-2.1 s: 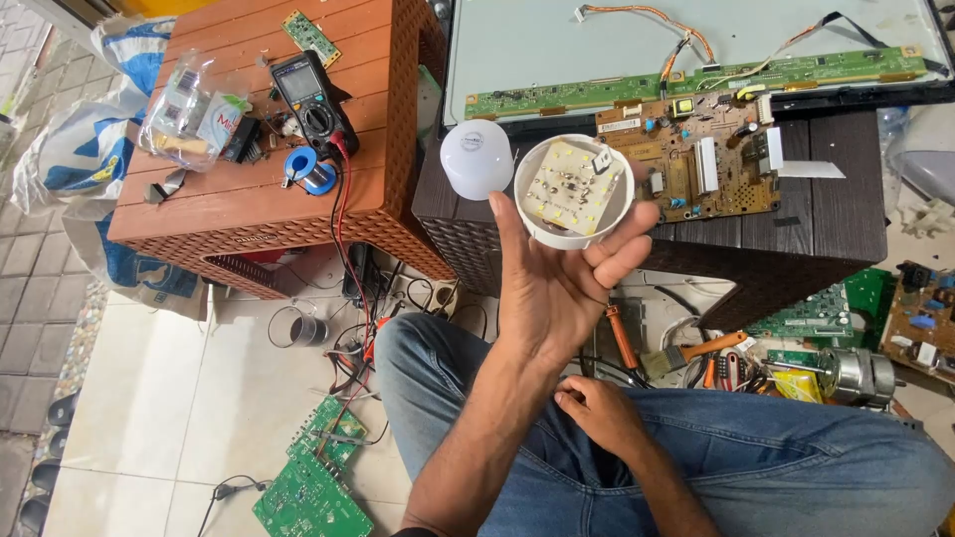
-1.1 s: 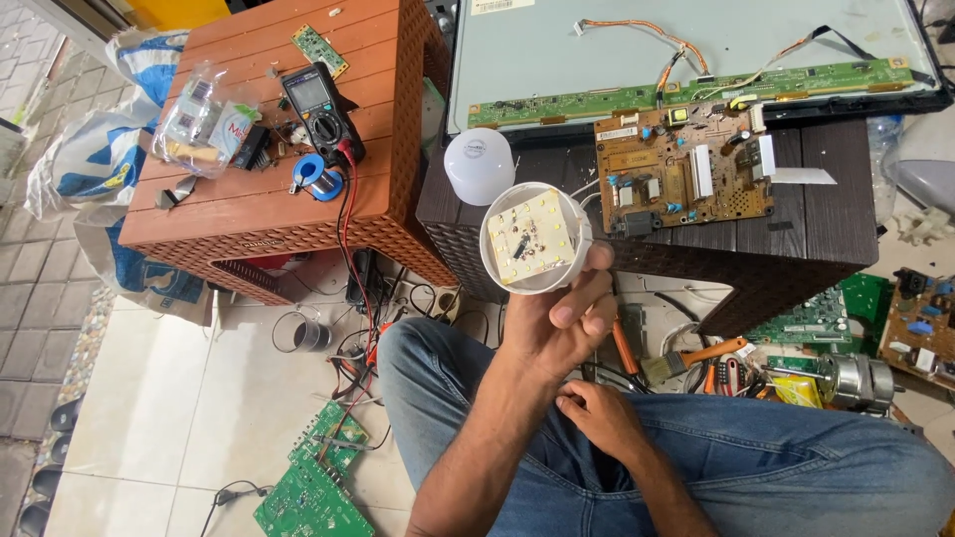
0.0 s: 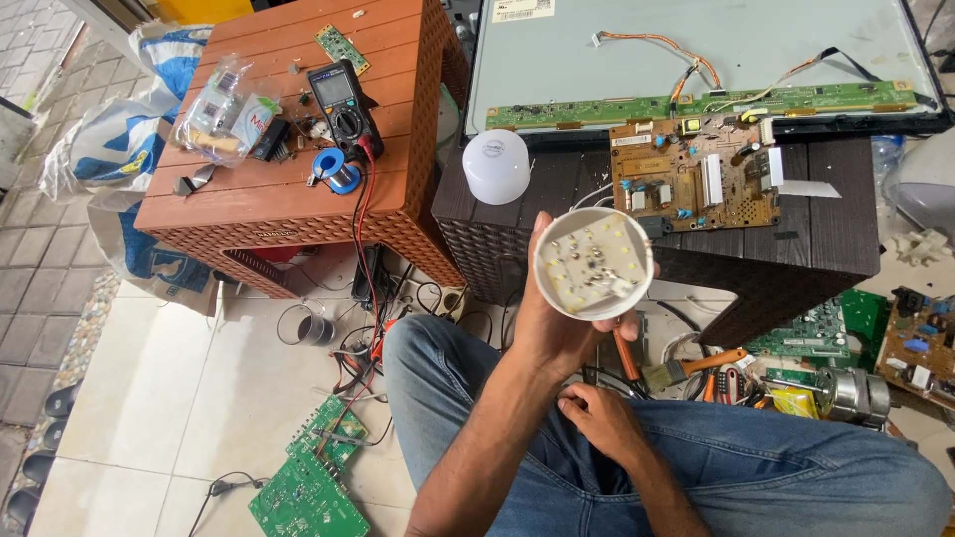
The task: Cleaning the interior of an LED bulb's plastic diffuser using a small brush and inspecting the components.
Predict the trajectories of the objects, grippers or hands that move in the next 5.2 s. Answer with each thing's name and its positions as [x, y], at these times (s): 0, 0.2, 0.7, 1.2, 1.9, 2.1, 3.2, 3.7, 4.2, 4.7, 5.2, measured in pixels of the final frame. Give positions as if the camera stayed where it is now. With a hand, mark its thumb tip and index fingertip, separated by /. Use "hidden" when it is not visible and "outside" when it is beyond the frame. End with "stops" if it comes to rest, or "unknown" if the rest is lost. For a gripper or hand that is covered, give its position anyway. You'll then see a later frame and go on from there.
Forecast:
white LED bulb body with screw base: [592, 264] [607, 292] [612, 355] [686, 357] [569, 112] [569, 119] [560, 148] stops
translucent plastic diffuser dome: [495, 166] [495, 166] [495, 166] [502, 157] [468, 114] [459, 113] [484, 112] [479, 115] [470, 100] [480, 113] [490, 127]
orange-handled paintbrush: [695, 365] [695, 365] [695, 365] [695, 365] [695, 365] [695, 365] [695, 365] [695, 365] [695, 365] [673, 339] [599, 396]
left hand: [537, 226]/[621, 226] [574, 267]/[595, 263] [628, 356]/[595, 299] [524, 155]/[489, 117] [406, 101]/[460, 84] [390, 103]/[456, 86] [419, 103]/[472, 91] [427, 114]/[458, 89] [421, 91]/[458, 61] [423, 101]/[461, 82] [436, 107]/[467, 88]
right hand: [563, 407]/[564, 407] [575, 389]/[571, 355] [600, 396]/[631, 323] [711, 401]/[668, 326] [564, 149]/[597, 88] [562, 154]/[600, 100] [636, 136]/[643, 110] [640, 325]/[644, 322] [638, 339]/[644, 350] [691, 361]/[703, 341] [594, 402]/[612, 374]

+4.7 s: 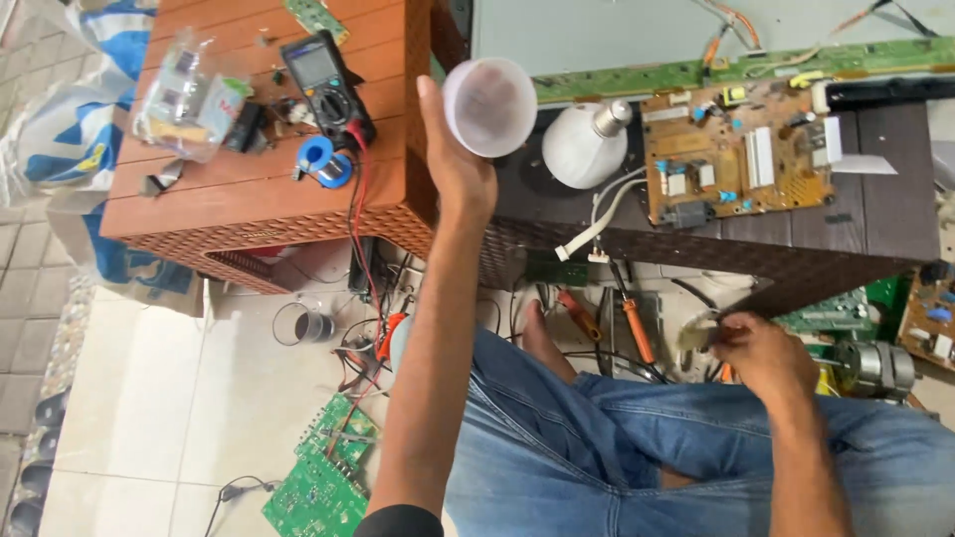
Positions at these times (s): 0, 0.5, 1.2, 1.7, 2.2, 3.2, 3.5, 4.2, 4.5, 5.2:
translucent plastic diffuser dome: [489, 106] [502, 121] [507, 122] [515, 139] [514, 141] [531, 145] [526, 139] [520, 137] [516, 143] [506, 132]
orange-handled paintbrush: [701, 337] [637, 420] [645, 319] [591, 193] [548, 204] [566, 83] [633, 49] [585, 216] [586, 196] [586, 183]
left hand: [425, 98]/[463, 67] [440, 104]/[471, 74] [442, 103]/[490, 82] [460, 99]/[506, 99] [465, 103]/[500, 105] [477, 103]/[523, 103] [469, 108]/[502, 97] [469, 104]/[514, 107] [460, 100]/[506, 112] [467, 97]/[474, 96]
right hand: [715, 352]/[726, 331] [623, 413]/[638, 378] [665, 325]/[642, 304] [590, 199]/[574, 178] [531, 211]/[521, 197] [551, 102]/[556, 109] [596, 64]/[622, 60] [571, 218]/[561, 169] [558, 183]/[544, 149] [540, 170]/[535, 141]

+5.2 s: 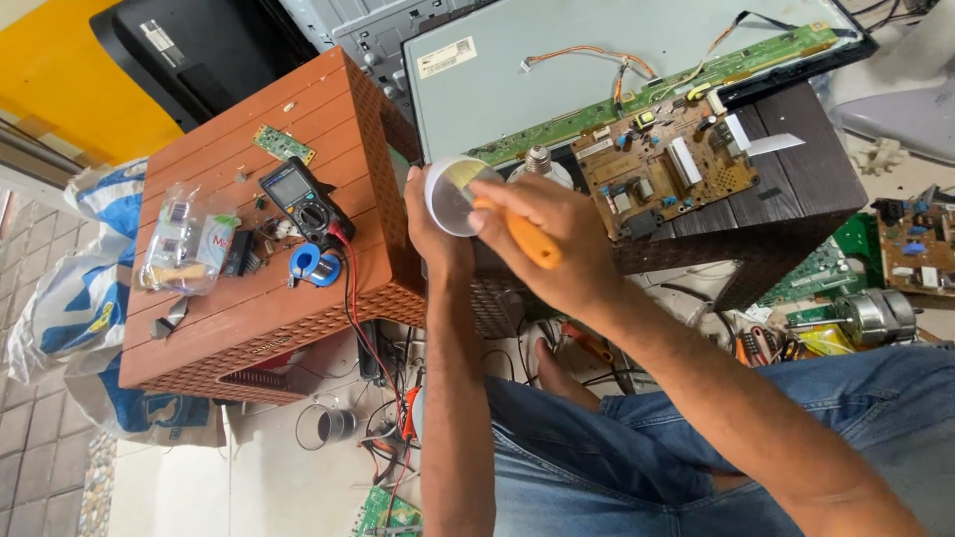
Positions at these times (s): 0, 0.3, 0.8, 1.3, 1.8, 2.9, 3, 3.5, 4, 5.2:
translucent plastic diffuser dome: [457, 195] [457, 195] [464, 200] [485, 203] [489, 200] [487, 201] [495, 205] [488, 195] [454, 176] [473, 199]
orange-handled paintbrush: [504, 213] [506, 206] [518, 219] [539, 232] [545, 232] [566, 236] [547, 247] [561, 231] [599, 268] [518, 234]
left hand: [415, 177]/[422, 174] [409, 179]/[416, 173] [421, 176]/[439, 165] [437, 170]/[475, 171] [441, 172]/[479, 168] [446, 168]/[481, 178] [457, 166]/[486, 180] [445, 161]/[481, 170] [407, 185]/[425, 145] [428, 171]/[472, 151]
right hand: [480, 216]/[471, 195] [484, 205]/[470, 186] [484, 208]/[484, 225] [513, 226]/[524, 254] [510, 218]/[523, 248] [539, 225]/[524, 228] [521, 246]/[521, 259] [530, 221]/[519, 223] [584, 276]/[560, 242] [515, 229]/[497, 230]

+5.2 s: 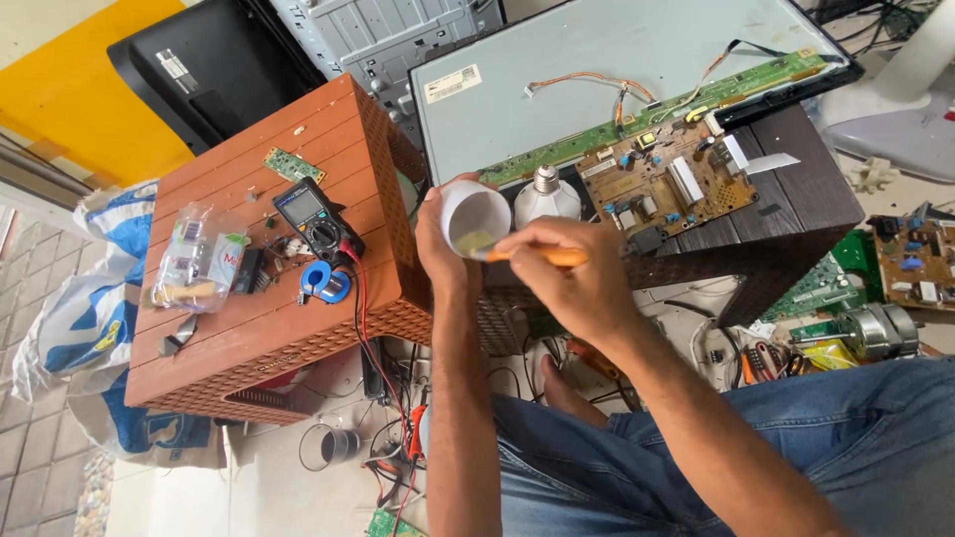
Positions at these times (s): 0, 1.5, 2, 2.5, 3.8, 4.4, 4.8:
translucent plastic diffuser dome: [475, 219] [489, 222] [489, 223] [495, 226] [485, 226] [484, 225] [476, 222]
orange-handled paintbrush: [519, 252] [541, 267] [545, 274] [544, 273] [544, 250] [571, 329] [649, 471]
left hand: [432, 192]/[474, 174] [456, 193]/[481, 181] [457, 194]/[484, 184] [465, 194]/[492, 183] [460, 198]/[488, 181] [450, 196]/[481, 182] [439, 198]/[468, 179]
right hand: [517, 248]/[499, 248] [531, 265]/[516, 256] [544, 276]/[527, 272] [539, 281]/[527, 272] [540, 251]/[526, 238] [565, 310]/[553, 333] [657, 448]/[667, 487]

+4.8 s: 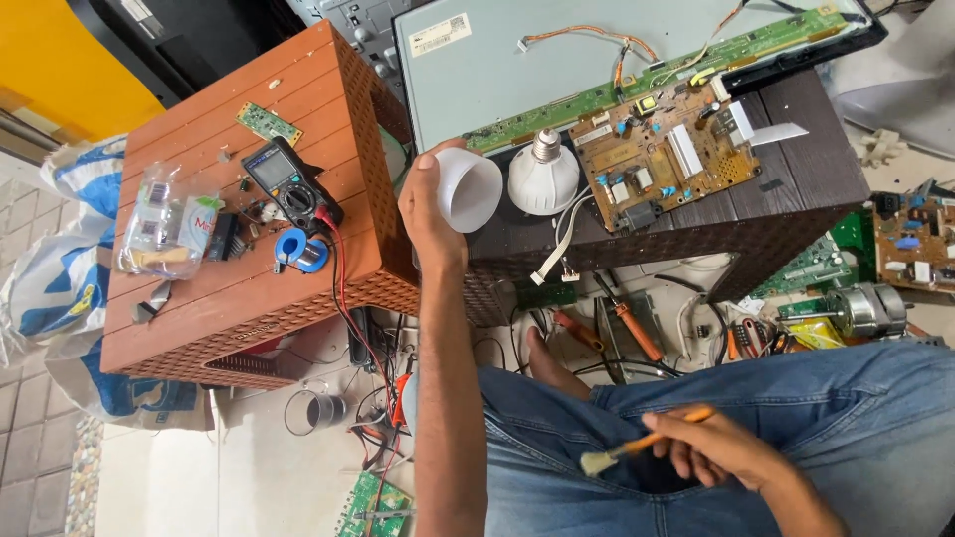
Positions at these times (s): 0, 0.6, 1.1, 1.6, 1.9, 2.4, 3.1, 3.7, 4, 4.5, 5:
translucent plastic diffuser dome: [467, 189] [561, 316] [597, 365] [579, 368] [570, 376] [587, 385] [602, 386] [588, 393] [592, 397] [578, 373] [572, 373]
orange-handled paintbrush: [645, 442] [752, 398] [662, 353] [657, 353] [662, 403] [675, 377] [681, 379] [670, 388] [656, 376] [657, 426] [641, 424]
left hand: [425, 163]/[458, 141] [522, 311]/[543, 260] [591, 363]/[581, 321] [563, 360]/[568, 328] [512, 350]/[571, 325] [531, 358]/[580, 336] [596, 381]/[592, 334] [579, 380]/[585, 346] [562, 381]/[591, 345] [586, 385]/[568, 332] [586, 380]/[573, 342]
right hand: [654, 420]/[662, 457] [714, 367]/[698, 373] [618, 334]/[618, 327] [622, 337]/[612, 335] [634, 420]/[647, 438] [631, 356]/[621, 354] [637, 345]/[629, 350] [628, 363]/[620, 362] [622, 365]/[620, 373] [609, 423]/[599, 420] [602, 410]/[612, 423]

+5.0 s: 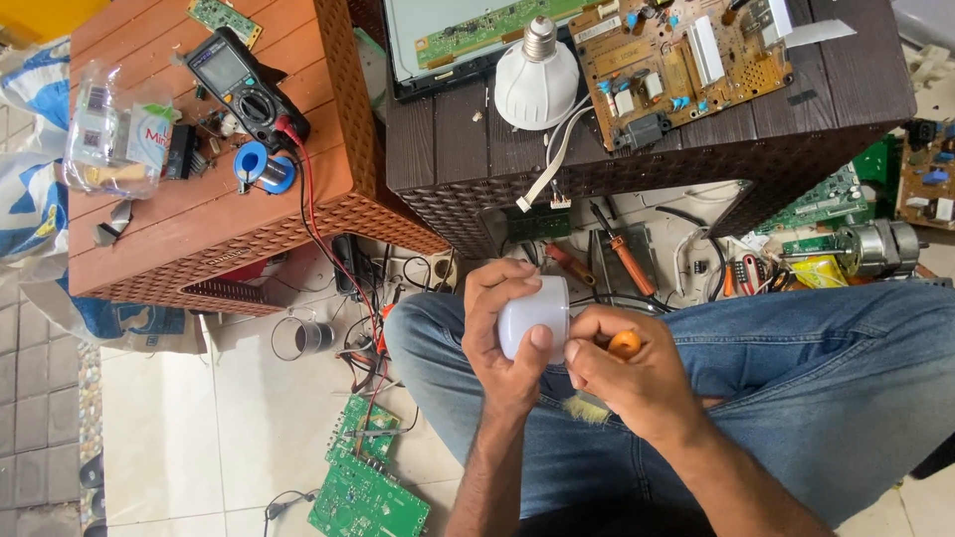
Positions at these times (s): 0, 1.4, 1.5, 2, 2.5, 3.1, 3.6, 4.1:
left hand: [548, 327]/[538, 286] [559, 325]/[551, 289] [557, 325]/[549, 289] [554, 327]/[550, 289] [560, 323]/[556, 289] [561, 322]/[557, 288] [554, 317]/[551, 286] [544, 303]/[540, 279]

